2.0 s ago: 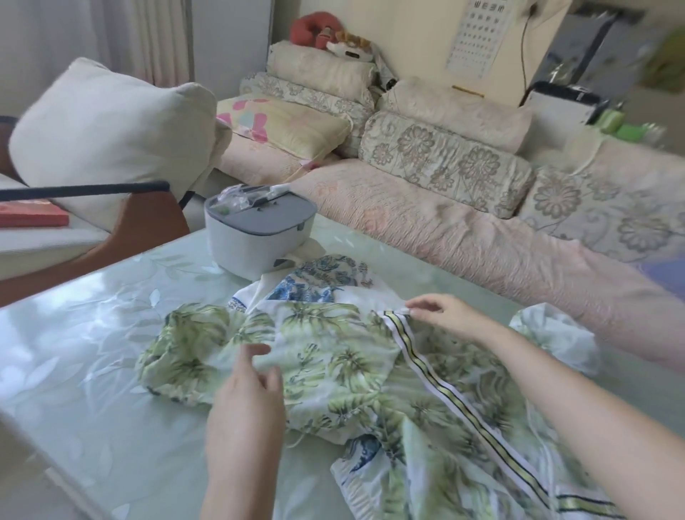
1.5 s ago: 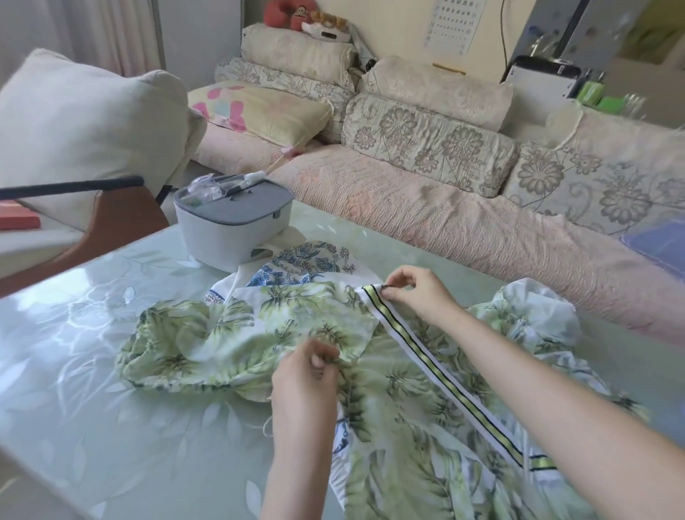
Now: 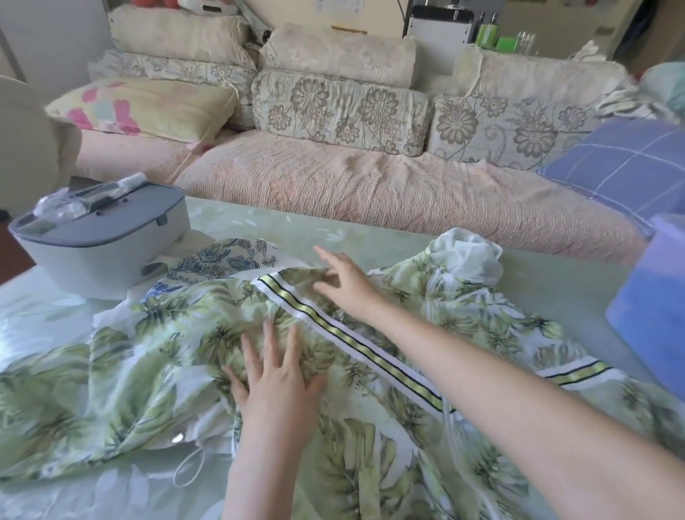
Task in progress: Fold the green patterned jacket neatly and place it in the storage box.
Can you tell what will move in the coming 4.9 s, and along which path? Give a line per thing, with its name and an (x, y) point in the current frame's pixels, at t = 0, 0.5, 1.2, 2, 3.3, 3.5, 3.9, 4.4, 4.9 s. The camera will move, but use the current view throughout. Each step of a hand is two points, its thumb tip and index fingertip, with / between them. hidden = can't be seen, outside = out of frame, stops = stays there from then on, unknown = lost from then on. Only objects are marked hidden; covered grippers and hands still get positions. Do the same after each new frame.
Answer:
green leaf-patterned jacket: (428, 423) (435, 427) outside outside outside outside outside outside outside
left hand: (318, 358)/(286, 310) (310, 357)/(288, 309) outside outside outside outside outside outside outside
right hand: (315, 284)/(313, 247) (406, 330)/(398, 300) outside outside outside outside outside outside unknown

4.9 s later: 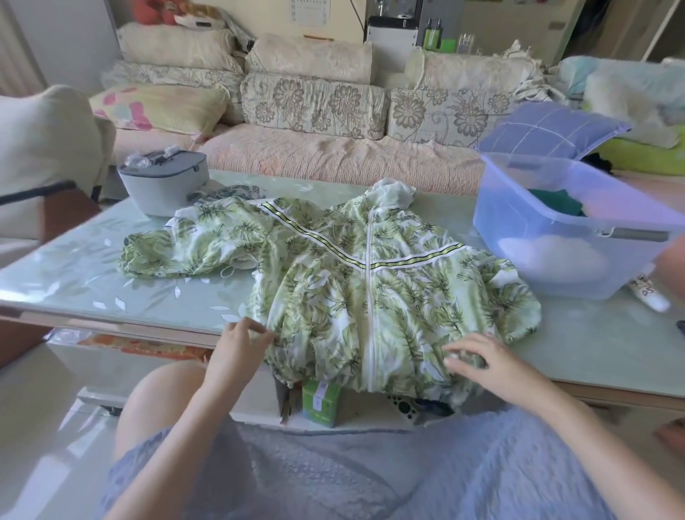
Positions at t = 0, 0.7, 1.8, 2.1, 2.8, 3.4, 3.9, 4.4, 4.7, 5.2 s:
green leaf-patterned jacket: (367, 294) (367, 291) (366, 290) (367, 288) (364, 288) (370, 291) (377, 282) (374, 285) (371, 287) (364, 285)
left hand: (274, 331)/(265, 332) (229, 296)/(229, 281) (325, 305)/(322, 284) (318, 305)/(310, 280) (439, 284)/(436, 263) (438, 281)/(430, 258) (443, 278)/(435, 261) (424, 290)/(419, 266) (357, 270)/(345, 247) (353, 257)/(338, 238)
right hand: (441, 362)/(436, 346) (500, 334)/(491, 305) (395, 314)/(400, 287) (410, 323)/(417, 297) (456, 243)/(474, 244) (457, 244)/(466, 225) (488, 298)/(496, 279) (504, 320)/(490, 289) (432, 291)/(440, 270) (416, 273)/(425, 255)

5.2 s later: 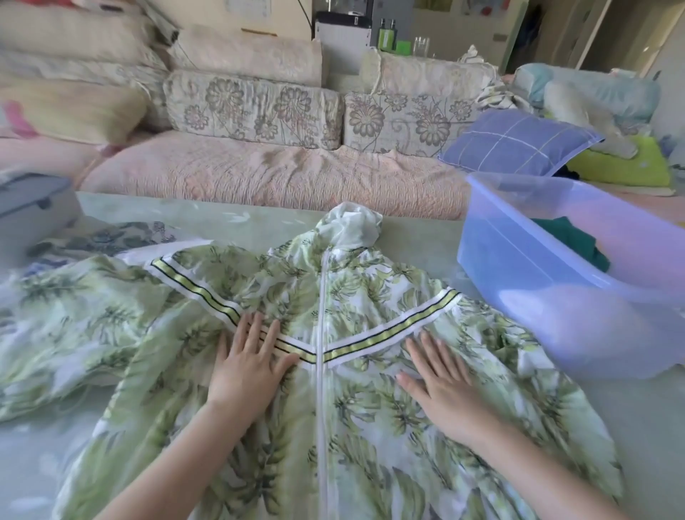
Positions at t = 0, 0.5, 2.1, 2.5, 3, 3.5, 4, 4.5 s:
green leaf-patterned jacket: (319, 391) (318, 366) (296, 330) (310, 353) (311, 368) (321, 368) stops
left hand: (300, 346)/(276, 309) (266, 277)/(245, 256) (261, 287)/(263, 277) (301, 301)/(272, 271) (257, 327)/(259, 309) (276, 299)/(278, 310) (290, 307)/(273, 284) (301, 342)/(281, 305)
right hand: (400, 370)/(409, 330) (373, 290)/(382, 271) (323, 359)/(346, 348) (321, 301)/(346, 310) (369, 358)/(373, 344) (372, 328)/(384, 308) (347, 352)/(380, 311) (354, 366)/(369, 324)

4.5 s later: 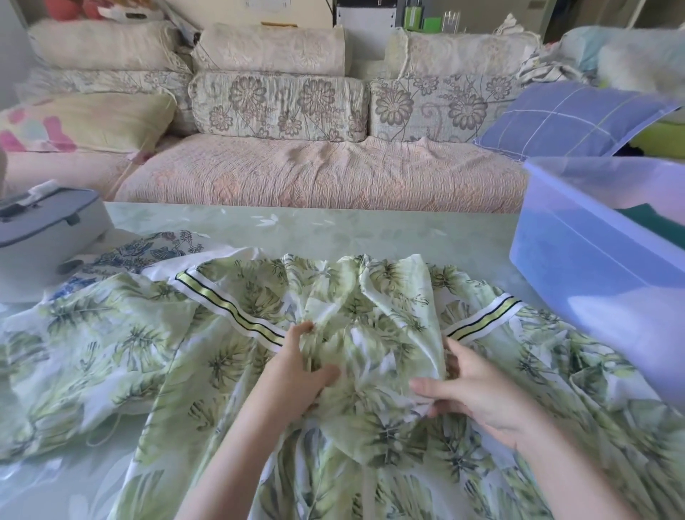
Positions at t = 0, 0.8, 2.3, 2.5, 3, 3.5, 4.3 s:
green leaf-patterned jacket: (362, 399) (364, 389) (355, 404) (352, 412) (306, 448) (285, 414) (260, 440)
left hand: (341, 365)/(316, 321) (328, 300)/(317, 283) (339, 358)/(344, 333) (332, 347)/(333, 309) (107, 391)/(107, 350) outside (173, 371)/(165, 348)
right hand: (405, 397)/(415, 340) (405, 335)/(401, 309) (325, 466)/(316, 387) (319, 471)/(317, 386) (228, 431)/(244, 368) (119, 401)/(142, 362) (82, 288)/(173, 294)

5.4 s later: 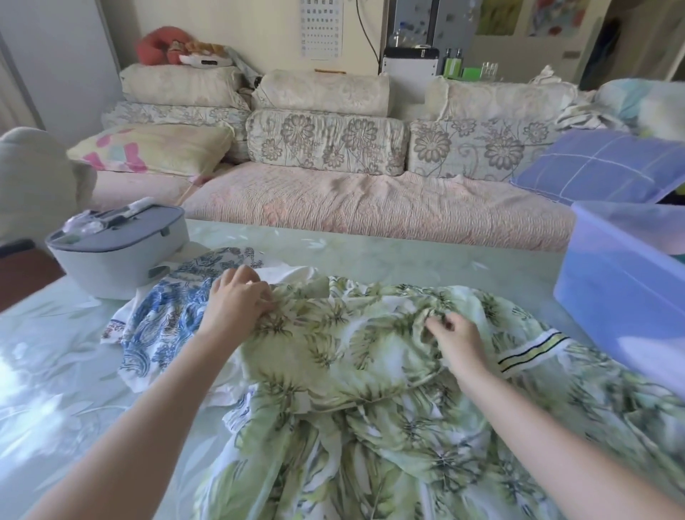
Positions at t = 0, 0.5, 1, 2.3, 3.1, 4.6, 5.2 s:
green leaf-patterned jacket: (407, 405) (403, 405) (402, 404) (400, 409) (399, 416) (420, 424) (444, 441)
left hand: (272, 297)/(268, 290) (304, 284)/(299, 280) (297, 290)/(290, 279) (310, 339)/(303, 298) (318, 345)/(304, 303) (608, 454)/(599, 418) (638, 386)/(623, 401)
right hand: (427, 317)/(434, 316) (424, 327)/(440, 341) (471, 320)/(464, 359) (426, 320)/(436, 341) (382, 357)/(393, 322) outside outside

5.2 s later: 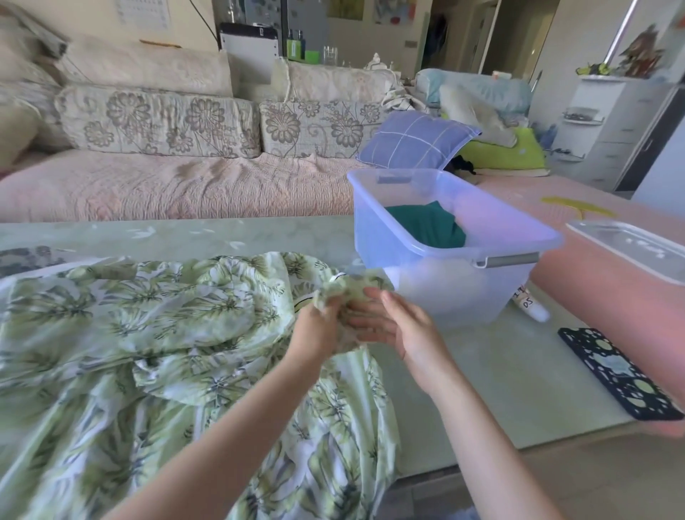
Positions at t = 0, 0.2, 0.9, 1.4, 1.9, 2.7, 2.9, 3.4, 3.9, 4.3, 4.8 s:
green leaf-patterned jacket: (198, 370) (206, 377) (206, 371) (206, 360) (218, 355) (206, 358) (205, 361) (207, 366) (200, 367) (198, 376) (212, 378)
left hand: (341, 295)/(344, 309) (260, 248)/(277, 260) (166, 293)/(154, 300) (295, 263)/(294, 258) (327, 252)/(327, 260) (259, 306)/(242, 279) (243, 306)/(237, 284) (207, 329)/(206, 299) (74, 333)/(48, 298) (23, 410)/outside (29, 400)/(28, 370)
right hand: (382, 293)/(363, 292) (350, 316)/(340, 305) (320, 331)/(305, 314) (319, 334)/(310, 310) (344, 325)/(331, 335) (327, 324)/(331, 303) (332, 322)/(340, 299) (299, 319)/(311, 292) (261, 302)/(276, 273) (60, 310)/(97, 285) (51, 330)/(57, 334)

